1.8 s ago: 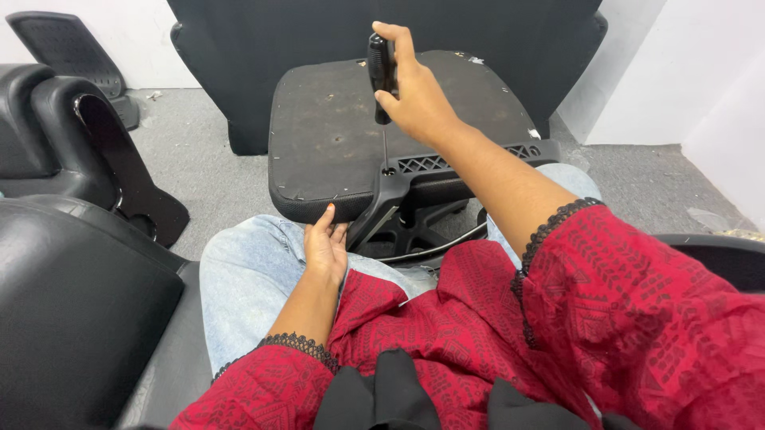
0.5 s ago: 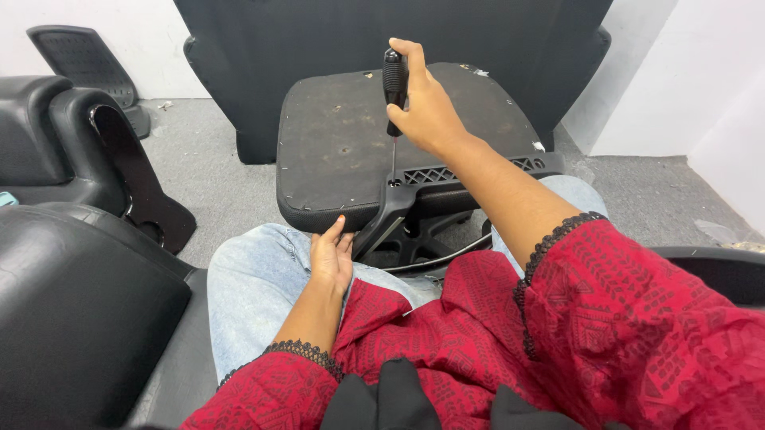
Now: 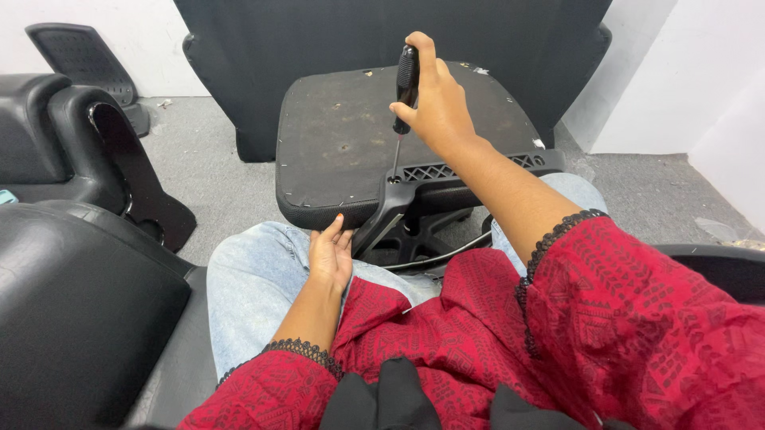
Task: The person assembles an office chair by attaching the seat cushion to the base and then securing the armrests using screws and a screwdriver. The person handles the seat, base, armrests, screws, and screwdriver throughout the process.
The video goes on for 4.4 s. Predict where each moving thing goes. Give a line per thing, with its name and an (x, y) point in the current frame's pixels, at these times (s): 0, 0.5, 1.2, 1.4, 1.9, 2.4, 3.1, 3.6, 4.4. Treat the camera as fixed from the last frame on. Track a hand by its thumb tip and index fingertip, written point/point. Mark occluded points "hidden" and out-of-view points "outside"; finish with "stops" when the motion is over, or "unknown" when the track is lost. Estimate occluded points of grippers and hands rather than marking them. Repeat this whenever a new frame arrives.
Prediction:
right hand: (394, 108)/(409, 41) (390, 115)/(390, 42) (390, 114)/(385, 37) (390, 117)/(397, 35) (382, 96)/(384, 33) (387, 104)/(404, 38) (391, 113)/(390, 39) (396, 111)/(401, 37) (384, 111)/(393, 45)

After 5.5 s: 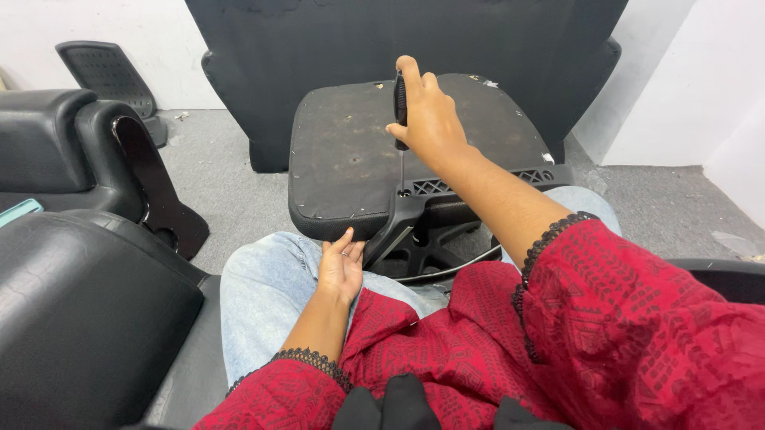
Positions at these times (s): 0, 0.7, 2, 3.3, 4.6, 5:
black-handled Phillips screwdriver: (402, 127) (390, 127) (410, 127) (408, 128) (399, 129) (420, 127)
right hand: (391, 132)/(399, 67) (384, 135)/(384, 65) (399, 135)/(411, 61) (400, 135)/(399, 69) (395, 126)/(398, 71) (409, 122)/(433, 67)

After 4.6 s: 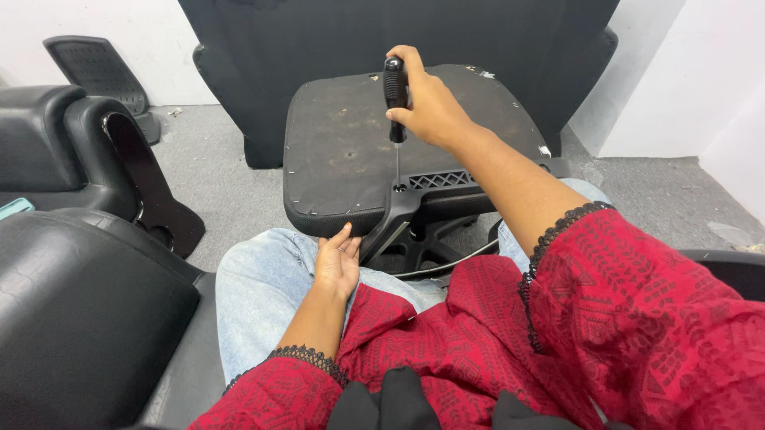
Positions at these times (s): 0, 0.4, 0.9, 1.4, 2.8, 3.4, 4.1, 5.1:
black-handled Phillips screwdriver: (396, 119) (417, 116) (443, 122) (457, 199) (745, 414) outside (756, 422) outside
left hand: (349, 227)/(336, 222) (348, 226)/(335, 223) (343, 222)/(344, 218) (382, 212)/(389, 211) (757, 340)/(764, 348) outside (761, 361)/outside outside
right hand: (391, 116)/(394, 58) (406, 112)/(429, 54) (436, 111)/(470, 69) (477, 188)/(493, 182) outside/(758, 428) outside outside outside

